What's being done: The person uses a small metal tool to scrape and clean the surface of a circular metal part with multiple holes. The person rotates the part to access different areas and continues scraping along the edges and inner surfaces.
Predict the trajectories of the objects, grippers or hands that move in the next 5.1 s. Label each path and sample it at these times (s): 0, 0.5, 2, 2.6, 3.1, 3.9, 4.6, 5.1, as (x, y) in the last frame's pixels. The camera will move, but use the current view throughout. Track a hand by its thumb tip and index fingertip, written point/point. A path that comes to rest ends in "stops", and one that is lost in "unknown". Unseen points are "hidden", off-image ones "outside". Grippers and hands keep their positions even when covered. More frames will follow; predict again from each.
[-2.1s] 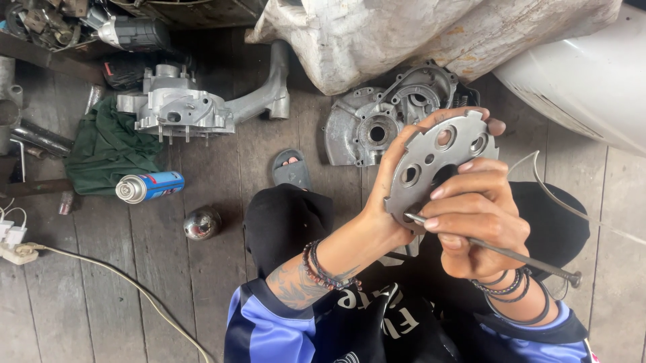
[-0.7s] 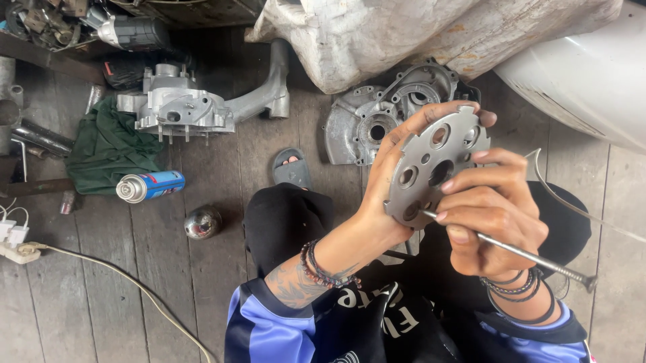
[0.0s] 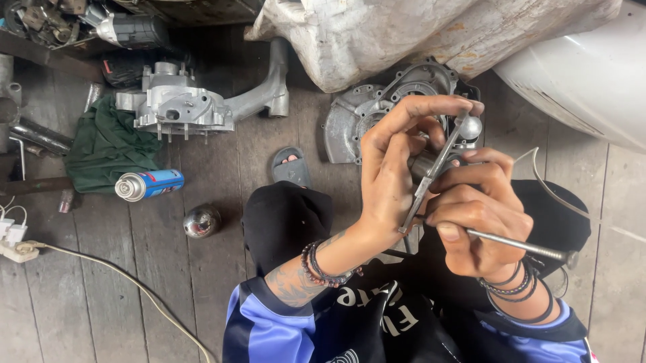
round metal plate with holes: (434, 171) (426, 172) (409, 182) (410, 183) (419, 202) (412, 191) (423, 189) (425, 186)
long steel nail: (500, 240) (494, 242) (502, 271) (493, 260) (522, 222) (495, 242) (552, 237) (547, 237)
left hand: (417, 129)/(465, 114) (406, 130)/(455, 121) (394, 138)/(425, 128) (402, 141)/(429, 136) (404, 148)/(449, 170) (392, 144)/(427, 151) (412, 142)/(436, 141) (412, 139)/(440, 137)
right hand: (447, 221)/(434, 220) (445, 225)/(431, 215) (468, 233)/(457, 222) (461, 225)/(448, 207) (469, 198)/(453, 196) (461, 205)/(447, 192) (518, 218)/(495, 204) (508, 210)/(487, 202)

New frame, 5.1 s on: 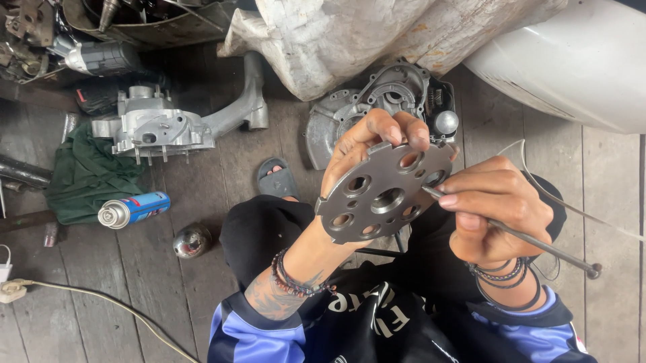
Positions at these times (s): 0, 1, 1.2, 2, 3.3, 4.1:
round metal plate with holes: (386, 194) (393, 201) (391, 201) (393, 199) (391, 198) (362, 172)
long steel nail: (511, 230) (517, 201) (518, 195) (512, 207) (536, 221) (513, 177)
left hand: (367, 149)/(396, 144) (381, 153)/(415, 158) (381, 152)/(413, 162) (378, 155)/(418, 164) (390, 157)/(408, 155) (363, 134)/(389, 125)
right hand: (472, 207)/(454, 201) (464, 176)/(445, 177) (468, 180)/(445, 182) (471, 179)/(451, 167) (512, 205)/(485, 183) (466, 153)/(454, 152)

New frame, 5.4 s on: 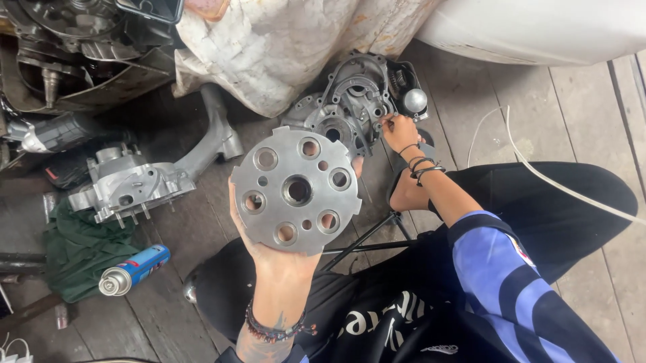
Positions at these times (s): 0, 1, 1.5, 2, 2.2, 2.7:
round metal plate with holes: (296, 190) (288, 184) (290, 197) (297, 197) (302, 208) (342, 214)
flat metal file: hidden hidden (355, 105) (381, 131) (402, 144) (411, 170)
left hand: (216, 215)/(240, 207) (215, 157)/(259, 138) (235, 159)/(296, 123) (245, 188)/(283, 133) (261, 207)/(290, 132) (330, 220)/(350, 137)
right hand: (386, 124)/(386, 124) (353, 122)/(355, 111) (360, 116)/(359, 102) (353, 146)/(366, 143) (375, 181)/(385, 150) (361, 262)/(380, 190)

